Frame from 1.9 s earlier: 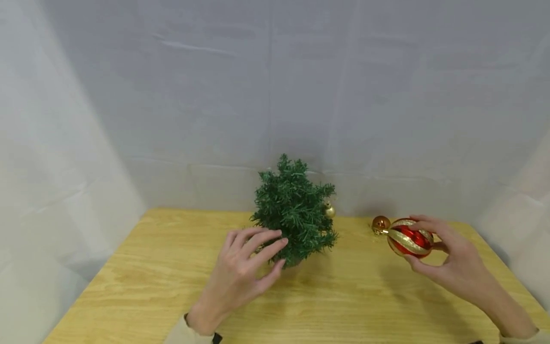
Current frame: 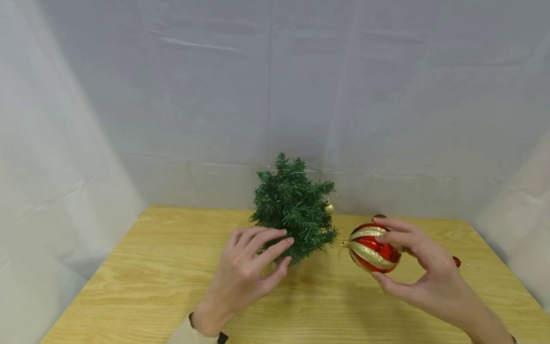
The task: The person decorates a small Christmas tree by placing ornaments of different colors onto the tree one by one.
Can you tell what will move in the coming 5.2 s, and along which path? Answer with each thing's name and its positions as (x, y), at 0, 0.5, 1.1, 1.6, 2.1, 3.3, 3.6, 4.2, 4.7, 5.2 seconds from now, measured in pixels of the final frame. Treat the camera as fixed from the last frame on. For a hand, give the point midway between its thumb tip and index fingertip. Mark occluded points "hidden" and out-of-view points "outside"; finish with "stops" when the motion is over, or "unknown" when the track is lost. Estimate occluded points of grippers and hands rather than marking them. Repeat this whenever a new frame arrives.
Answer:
large red and gold striped ornament: (374, 247) (361, 251) (351, 256) (348, 258) (351, 260) (347, 257) (348, 257) (333, 273) (315, 286) (303, 278)
left hand: (284, 247) (295, 249) (304, 252) (302, 255) (298, 253) (305, 259) (305, 259) (303, 257) (301, 257) (287, 244)
right hand: (366, 255) (354, 258) (343, 264) (339, 266) (335, 263) (314, 260) (313, 258) (318, 256) (317, 257) (306, 246)

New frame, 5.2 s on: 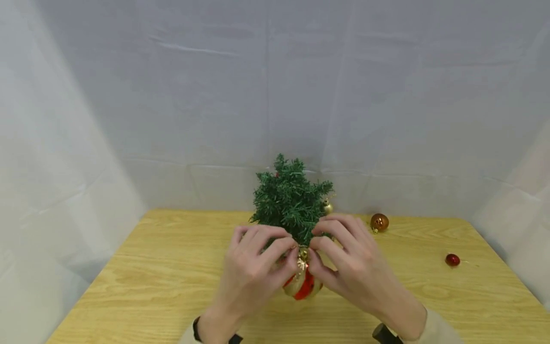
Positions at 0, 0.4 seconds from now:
large red and gold striped ornament: (302, 277) (297, 260)
left hand: (286, 244) (273, 226)
right hand: (305, 245) (291, 230)

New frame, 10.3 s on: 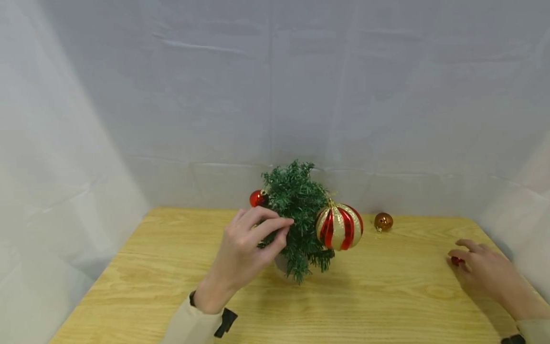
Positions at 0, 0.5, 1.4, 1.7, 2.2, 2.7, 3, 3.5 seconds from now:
small dark red ball ornament: (457, 260) (457, 261) (451, 242) (447, 237) (443, 230) (442, 231) (440, 230) (427, 238)
right hand: (438, 260) (438, 264) (432, 246) (428, 237) (428, 238) (426, 237) (425, 238) (425, 245)

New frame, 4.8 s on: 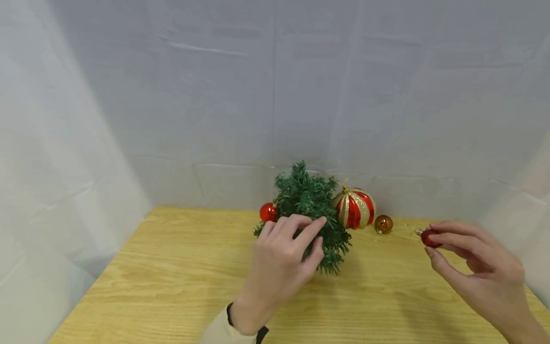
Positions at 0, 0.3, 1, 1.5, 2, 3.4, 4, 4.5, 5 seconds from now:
small dark red ball ornament: (431, 238) (426, 249) (419, 255) (417, 257) (416, 257) (410, 256) (392, 254) (376, 255) (369, 255)
left hand: (314, 228) (314, 228) (304, 233) (288, 235) stops
right hand: (418, 248) (412, 258) (403, 265) (402, 266) (401, 268) (396, 267) (379, 264) (365, 263) (359, 262)

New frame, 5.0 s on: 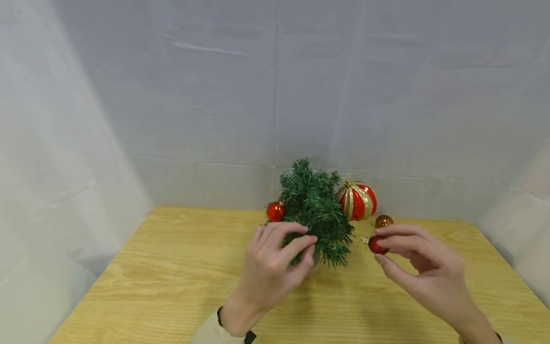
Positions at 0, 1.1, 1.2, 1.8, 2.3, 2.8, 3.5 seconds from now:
small dark red ball ornament: (378, 245) (356, 247) (354, 246) (354, 247) (357, 249) (361, 256) (360, 259)
left hand: (306, 241) (323, 249) (325, 249) (319, 247) (310, 243) (303, 243) (302, 242)
right hand: (368, 252) (349, 250) (347, 250) (346, 252) (347, 256) (341, 257) (327, 252)

